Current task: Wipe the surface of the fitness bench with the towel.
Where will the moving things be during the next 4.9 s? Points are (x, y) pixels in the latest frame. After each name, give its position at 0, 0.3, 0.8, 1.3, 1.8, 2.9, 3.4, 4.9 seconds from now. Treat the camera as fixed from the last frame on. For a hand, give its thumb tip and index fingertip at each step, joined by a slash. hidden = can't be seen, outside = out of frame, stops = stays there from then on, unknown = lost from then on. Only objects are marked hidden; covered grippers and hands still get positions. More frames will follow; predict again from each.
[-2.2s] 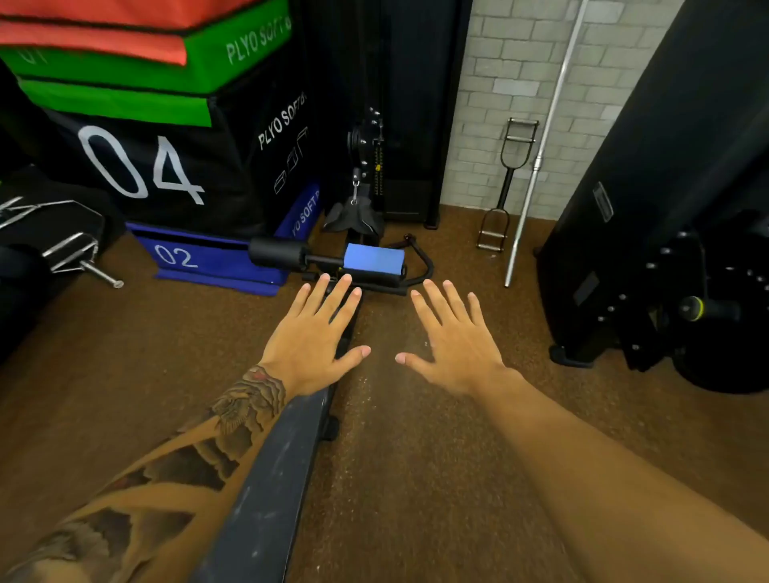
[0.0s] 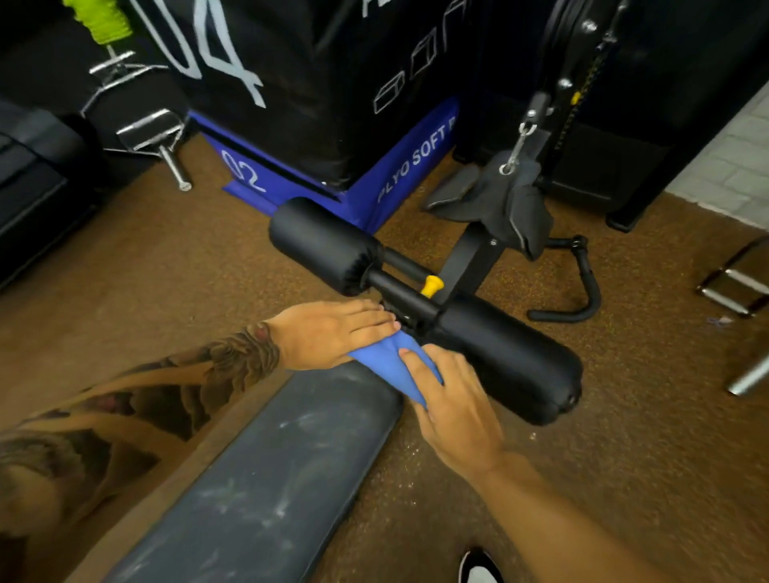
blue towel: (392, 362) (342, 377) (348, 380) (345, 383) (318, 390) (335, 394) (358, 408) (334, 399)
left hand: (363, 345)/(391, 318) (324, 364)/(348, 340) (343, 389)/(345, 333) (342, 382)/(316, 343) (315, 494)/(275, 474) (322, 498)/(275, 482) stops
right hand: (418, 389)/(412, 347) (365, 414)/(363, 368) (362, 409)/(371, 374) (365, 424)/(368, 379) (328, 419)/(317, 378) (335, 401)/(321, 366) (363, 409)/(354, 373) (332, 400)/(321, 368)

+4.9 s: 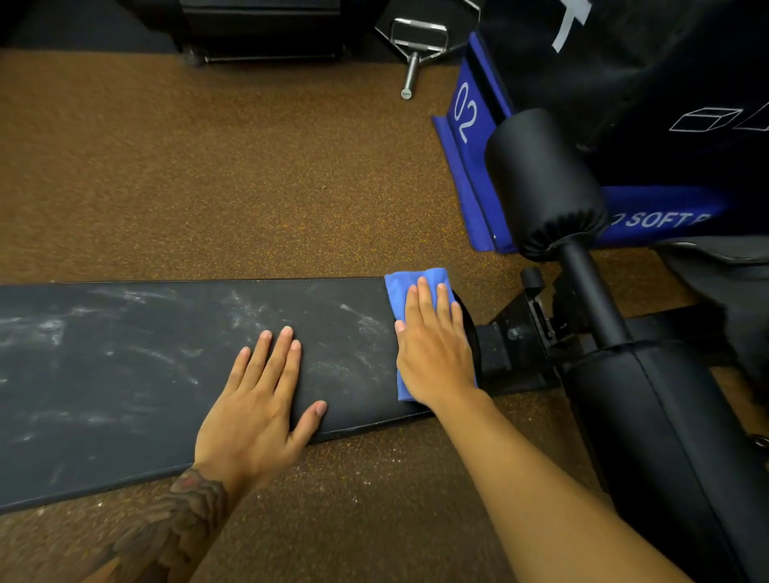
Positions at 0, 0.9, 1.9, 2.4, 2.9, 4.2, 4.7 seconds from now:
blue towel: (418, 325) (427, 350) (404, 306) (409, 359) (391, 348) (387, 353) (394, 316)
right hand: (405, 327)/(421, 291) (419, 361)/(424, 324) (392, 298)/(407, 267) (405, 356)/(413, 320) (383, 348)/(387, 317) (379, 361)/(387, 323) (378, 309)/(387, 277)

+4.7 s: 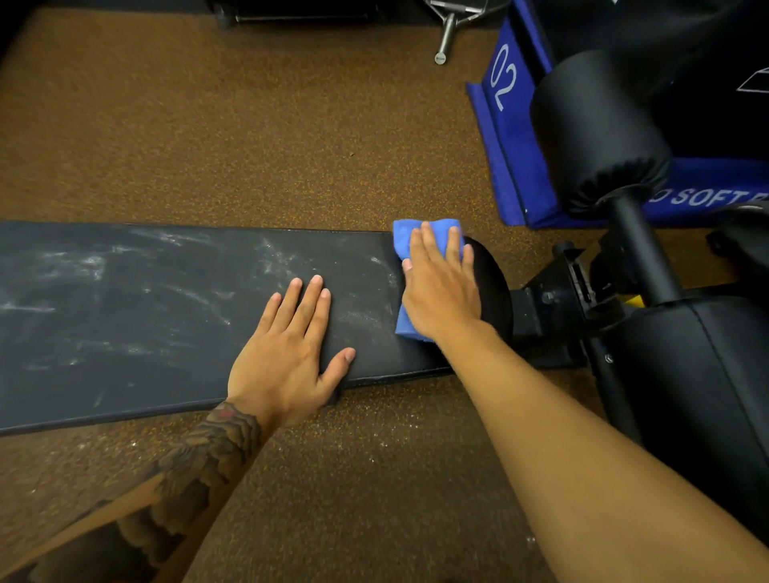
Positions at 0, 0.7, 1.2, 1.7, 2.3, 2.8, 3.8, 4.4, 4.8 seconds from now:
blue towel: (424, 272) (410, 276) (416, 271) (414, 312) (415, 354) (366, 314) (379, 314) (372, 323) (357, 260)
left hand: (349, 347)/(322, 293) (348, 347)/(321, 292) (346, 347)/(320, 293) (347, 349)/(322, 294) (346, 348)/(322, 295) (345, 347)/(320, 291) (231, 348)/(204, 295) stops
right hand: (409, 264)/(419, 233) (394, 274)/(406, 241) (406, 255)/(422, 227) (408, 296)/(416, 265) (409, 355)/(412, 315) (356, 312)/(361, 274) (368, 297)/(378, 263) (350, 325)/(372, 285) (349, 249)/(365, 217)

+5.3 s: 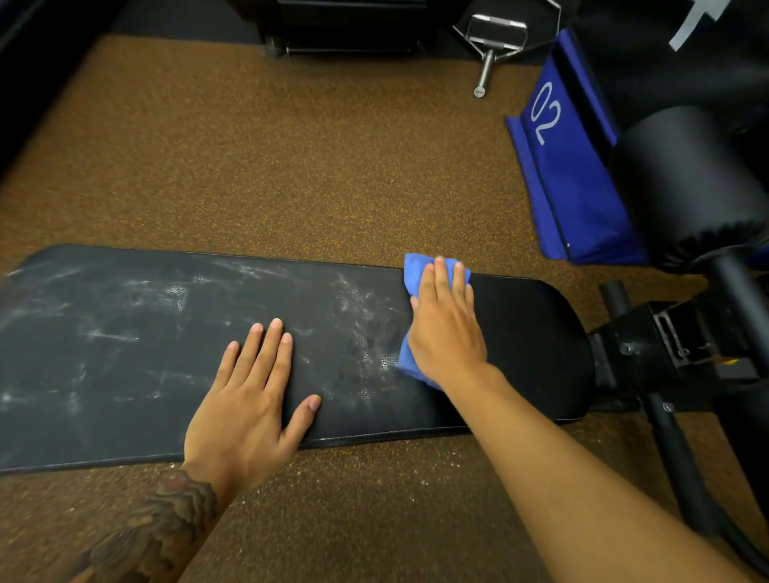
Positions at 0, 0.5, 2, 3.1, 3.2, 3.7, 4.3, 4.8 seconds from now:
blue towel: (430, 310) (435, 347) (418, 319) (428, 383) (430, 366) (408, 392) (401, 385) (365, 297)
right hand: (420, 297)/(436, 264) (434, 344)/(437, 311) (412, 312)/(428, 271) (427, 389)/(428, 351) (424, 352)/(431, 318) (400, 401)/(406, 363) (394, 401)/(395, 354) (362, 285)/(366, 261)

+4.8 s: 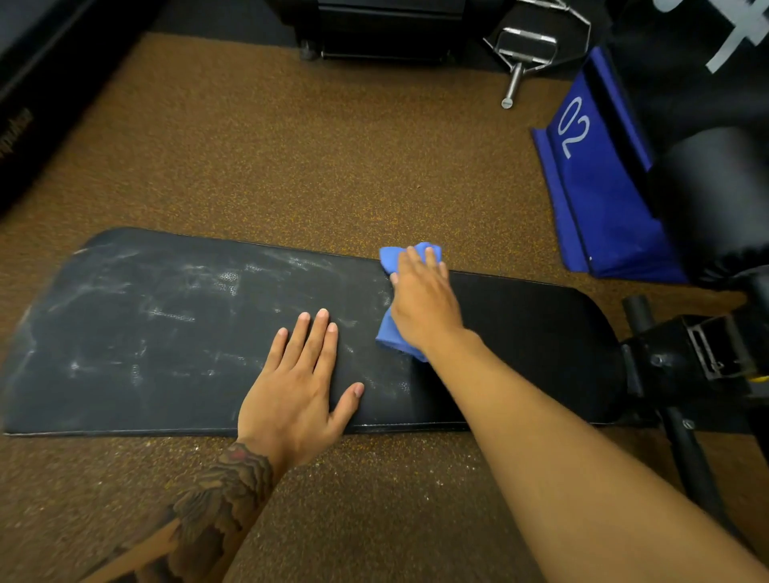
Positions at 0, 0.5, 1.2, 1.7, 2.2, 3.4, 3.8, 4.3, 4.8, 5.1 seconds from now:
blue towel: (405, 295) (417, 293) (406, 312) (422, 323) (438, 366) (393, 372) (393, 372) (392, 372) (394, 366) (390, 299)
left hand: (356, 383)/(328, 329) (356, 383)/(329, 328) (356, 382)/(327, 329) (355, 382)/(328, 328) (356, 382)/(328, 327) (353, 383)/(327, 330) (352, 382)/(327, 329) (266, 358)/(243, 302) (249, 369)/(228, 315) (249, 371)/(229, 317)
right hand: (403, 283)/(408, 260) (414, 269)/(419, 260) (394, 311)/(399, 278) (415, 317)/(423, 281) (445, 369)/(439, 329) (395, 398)/(387, 330) (392, 400)/(388, 343) (386, 381)/(388, 340) (386, 372)/(390, 338) (386, 280)/(398, 253)

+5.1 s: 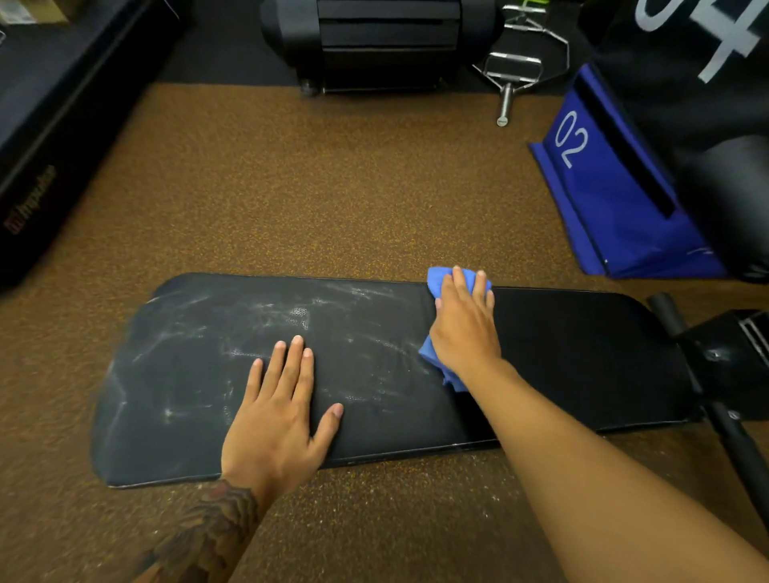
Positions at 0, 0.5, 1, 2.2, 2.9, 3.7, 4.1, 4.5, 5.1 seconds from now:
blue towel: (452, 320) (447, 357) (426, 368) (429, 349) (413, 329) (401, 410) (415, 364) (432, 396) (407, 374)
right hand: (447, 301)/(454, 274) (453, 345)/(443, 304) (430, 368)/(418, 322) (430, 343)/(426, 308) (416, 328)/(408, 301) (413, 443)/(400, 385) (411, 362)/(411, 322) (436, 425)/(431, 367) (421, 379)/(406, 338)

